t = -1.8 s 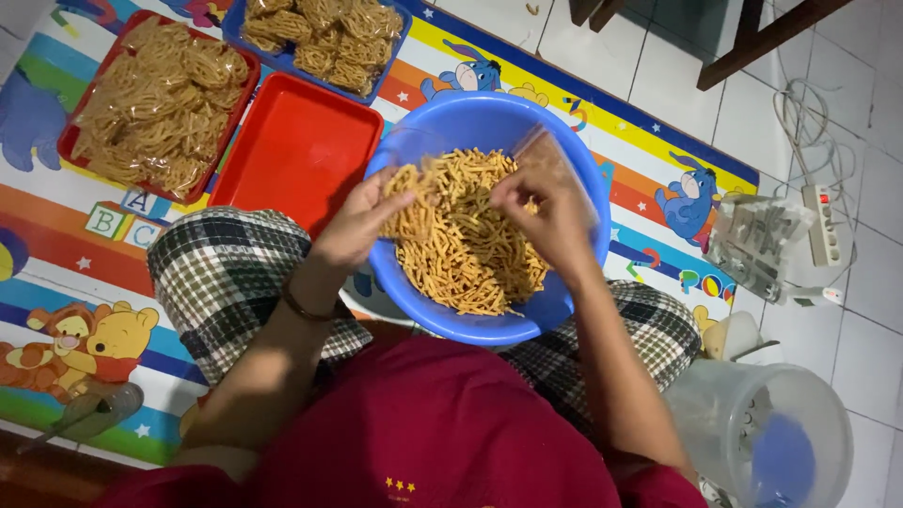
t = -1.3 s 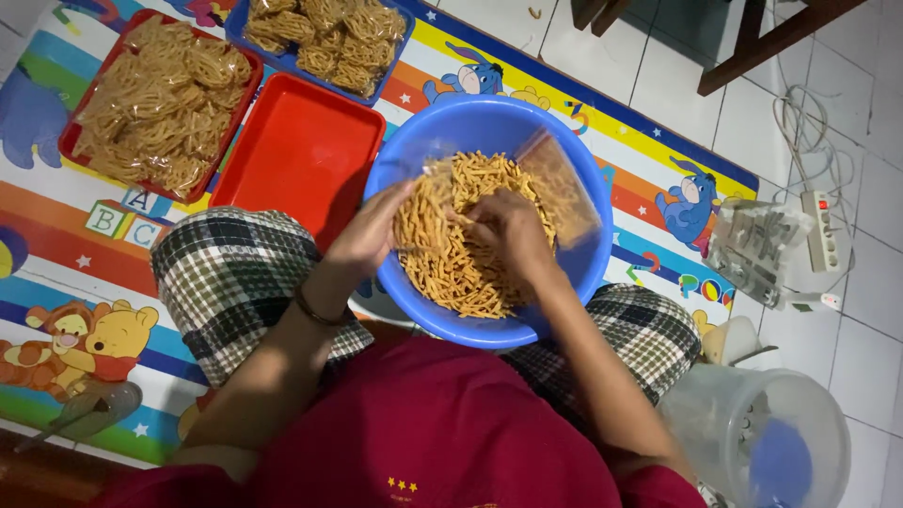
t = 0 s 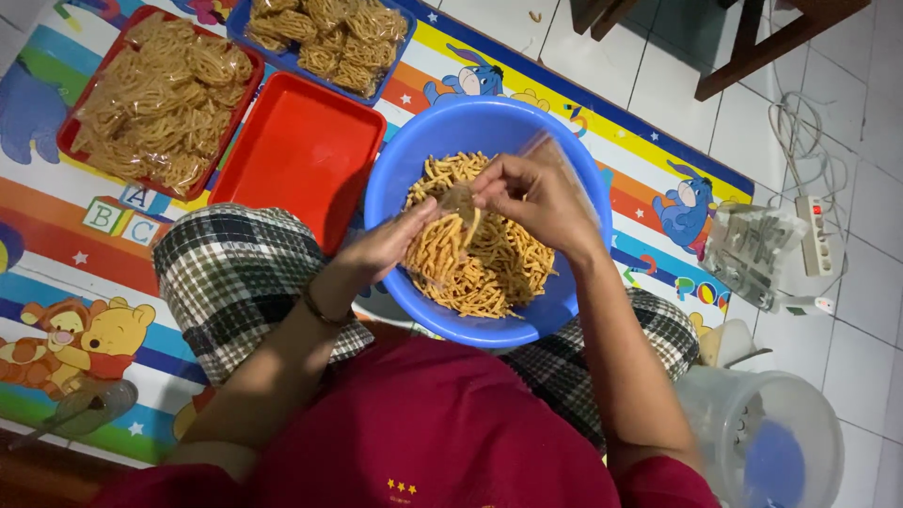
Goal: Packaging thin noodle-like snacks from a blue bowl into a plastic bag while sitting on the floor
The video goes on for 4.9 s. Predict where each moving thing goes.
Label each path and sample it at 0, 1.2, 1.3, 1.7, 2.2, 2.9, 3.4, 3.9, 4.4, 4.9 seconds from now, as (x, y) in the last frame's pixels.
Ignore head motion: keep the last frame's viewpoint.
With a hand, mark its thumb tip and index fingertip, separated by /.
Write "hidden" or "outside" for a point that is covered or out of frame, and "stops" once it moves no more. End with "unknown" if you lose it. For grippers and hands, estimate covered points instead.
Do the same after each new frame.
small clear bag of snack sticks: (442, 240) (395, 186) (396, 186) (398, 187) (398, 190) (426, 211) (449, 220) (472, 251) (475, 260) (471, 260)
left hand: (435, 196)/(464, 202) (417, 198)/(407, 169) (419, 199)/(409, 169) (418, 202)/(409, 175) (420, 208)/(408, 180) (445, 223)/(438, 201) (450, 266)/(457, 216) (461, 285)/(478, 241) (462, 291)/(483, 250) (462, 287)/(480, 249)
right hand: (481, 204)/(476, 192) (463, 225)/(453, 215) (459, 229)/(448, 220) (457, 223)/(454, 226) (645, 229)/(648, 223) (595, 263)/(594, 255) (547, 263)/(543, 244) (528, 208)/(540, 186) (538, 212)/(531, 198) (510, 234)/(506, 228)

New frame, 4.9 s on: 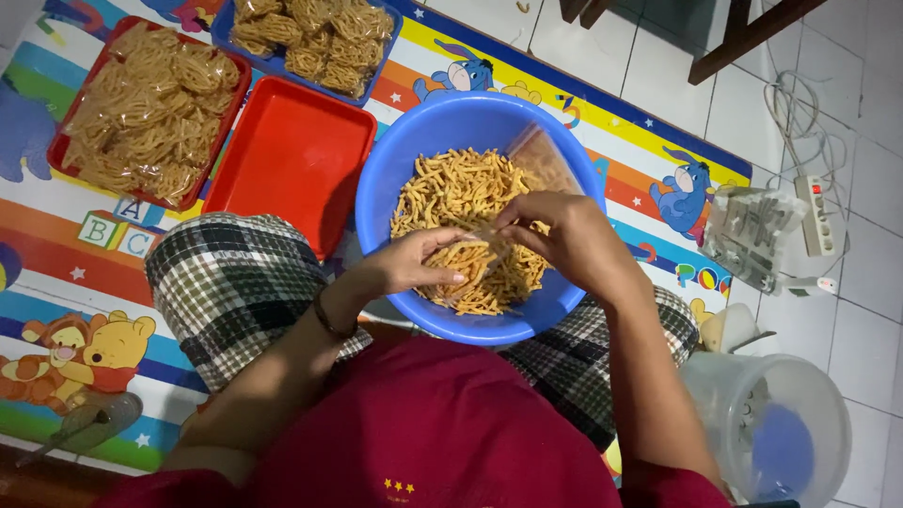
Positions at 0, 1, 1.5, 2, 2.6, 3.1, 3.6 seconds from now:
left hand: (458, 286)/(475, 247) (460, 293)/(477, 242) (461, 288)/(478, 239) (464, 289)/(473, 232) (463, 283)/(473, 230) (465, 275)/(474, 223) (467, 282)/(475, 239)
right hand: (504, 232)/(500, 227) (497, 247)/(491, 238) (502, 242)/(498, 233) (494, 245)/(484, 232) (489, 233)/(488, 230) (507, 230)/(500, 222) (488, 245)/(483, 232)

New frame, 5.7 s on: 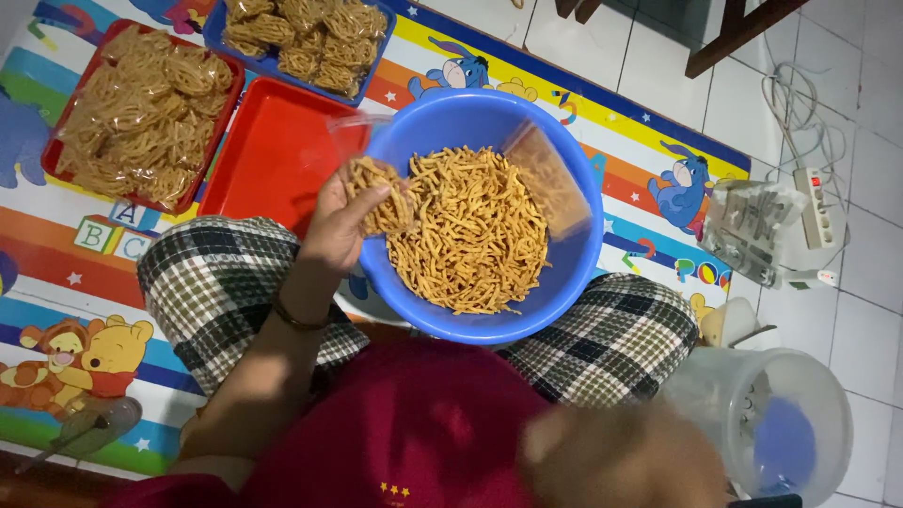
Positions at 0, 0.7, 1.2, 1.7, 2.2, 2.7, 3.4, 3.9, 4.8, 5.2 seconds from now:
small clear bag of snack sticks: (375, 189) (412, 208) (433, 217) (442, 242) (445, 249) (445, 251) (445, 253) (449, 259) (437, 328) (436, 336)
curved yellow snack stick: hidden hidden (494, 196) (476, 229) (487, 228) (477, 243) (462, 253) (471, 263) hidden hidden
left hand: (386, 188)/(380, 166) (426, 217)/(423, 181) (441, 240)/(444, 200) (445, 260)/(457, 222) (453, 274)/(467, 232) (447, 271)/(462, 230) (447, 265)/(461, 230) (451, 270)/(465, 238) (459, 332)/(455, 296) (456, 338)/(462, 304)
right hand: outside/(607, 501) (471, 228)/(469, 205) (520, 198)/(502, 182) (496, 216)/(491, 213) (502, 219)/(502, 207) (485, 225)/(473, 207) (474, 229)/(463, 214) (485, 257)/(470, 233) (454, 304)/(450, 303) (451, 310)/(436, 309)

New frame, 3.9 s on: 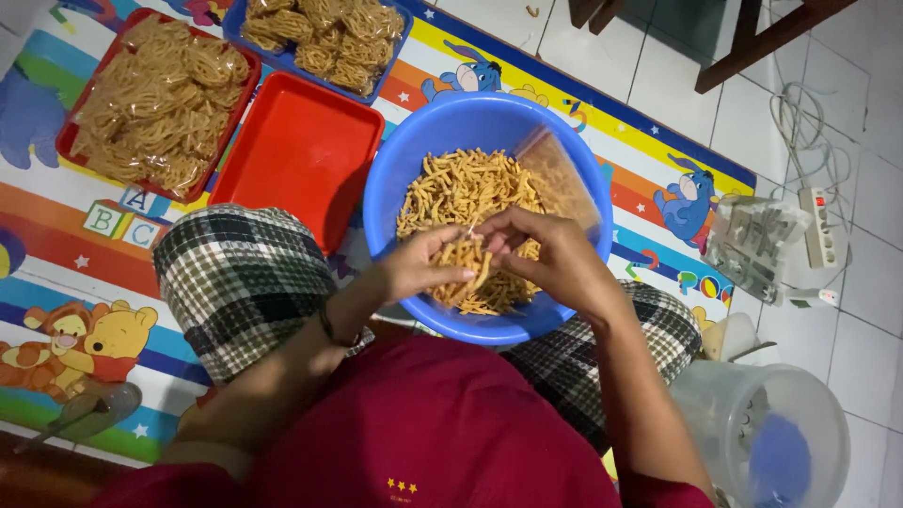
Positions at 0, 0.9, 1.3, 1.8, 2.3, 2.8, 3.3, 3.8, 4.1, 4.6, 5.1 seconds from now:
small clear bag of snack sticks: (461, 264) (449, 332) (447, 340) (447, 344) (454, 328) (453, 313) (452, 329) (451, 341) (455, 347) (460, 342) (465, 348)
left hand: (463, 275)/(477, 244) (470, 337)/(466, 301) (467, 343)/(473, 309) (467, 326)/(479, 316) (478, 294)/(490, 299) (464, 284)/(480, 283) (460, 284)/(478, 265) (468, 296)/(486, 299) (468, 307)/(491, 301) (474, 307)/(471, 306) (471, 308)/(470, 310)
right hand: (499, 263)/(485, 238) (468, 309)/(464, 308) (465, 315)/(450, 314) (464, 328)/(443, 319) (472, 317)/(456, 296) (495, 277)/(487, 219) (468, 275)/(476, 275) (469, 280)/(489, 283) (497, 280)/(510, 281) (702, 350)/(695, 341) (491, 315)/(486, 295)

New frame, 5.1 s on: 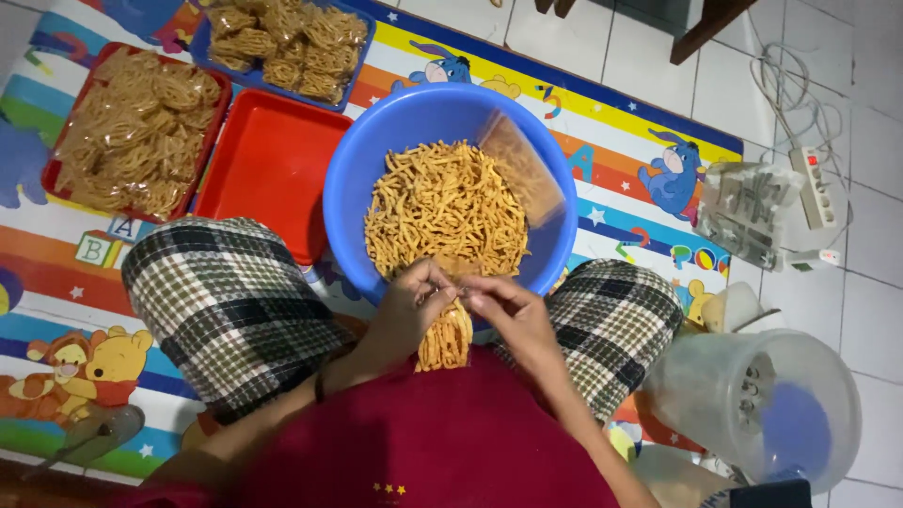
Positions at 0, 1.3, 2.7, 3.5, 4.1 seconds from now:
small clear bag of snack sticks: (446, 333) (433, 332) (438, 273) (226, 135) (294, 219)
left hand: (449, 294)/(449, 296) (430, 299)/(444, 293) (426, 275)/(437, 235) (251, 161)/(238, 166) (281, 227)/(285, 227)
right hand: (469, 299)/(463, 279) (457, 306)/(454, 296) (442, 292)/(442, 247) (560, 167)/(564, 146) (529, 186)/(540, 168)

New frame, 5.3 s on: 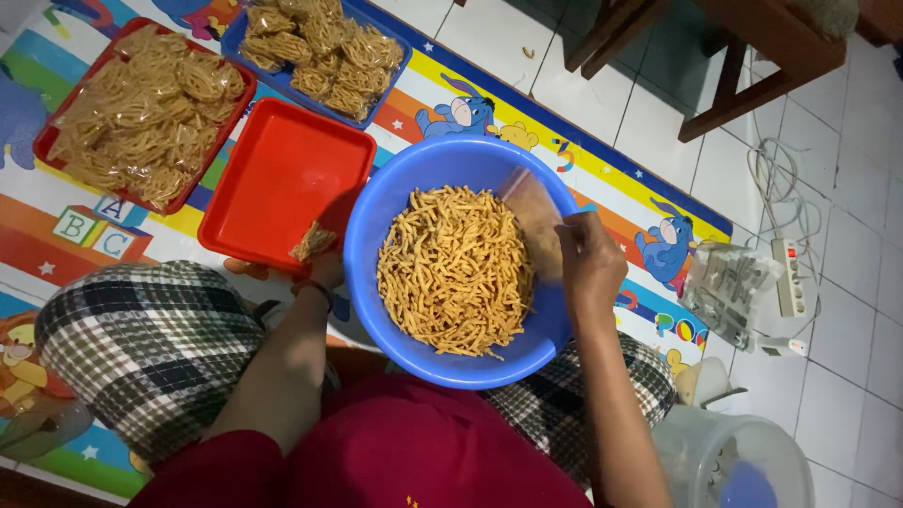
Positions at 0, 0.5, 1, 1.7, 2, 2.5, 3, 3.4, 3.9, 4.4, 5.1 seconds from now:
small empty clear plastic bag: (536, 226) (529, 229) (463, 296) (470, 290) (473, 288) (471, 278) (442, 230) (447, 237) (443, 240) (452, 278) (458, 292)
left hand: (351, 249)/(344, 261) (272, 121)/(262, 91) (450, 267)/(448, 205) (460, 270)/(467, 267) (465, 264)/(457, 270) (465, 264)/(486, 256) (429, 242)/(435, 222) (438, 250)/(443, 232) (437, 253)/(440, 228) (444, 271)/(461, 245) (453, 286)/(473, 278)
right hand: (560, 229)/(569, 226) (568, 233)/(575, 236) (476, 279)/(478, 264) (485, 259)/(485, 261) (487, 257)/(484, 262) (498, 246)/(497, 252) (476, 343)/(468, 318) (470, 345)/(468, 321) (466, 338)/(464, 324) (515, 304)/(517, 287) (502, 260)/(512, 257)

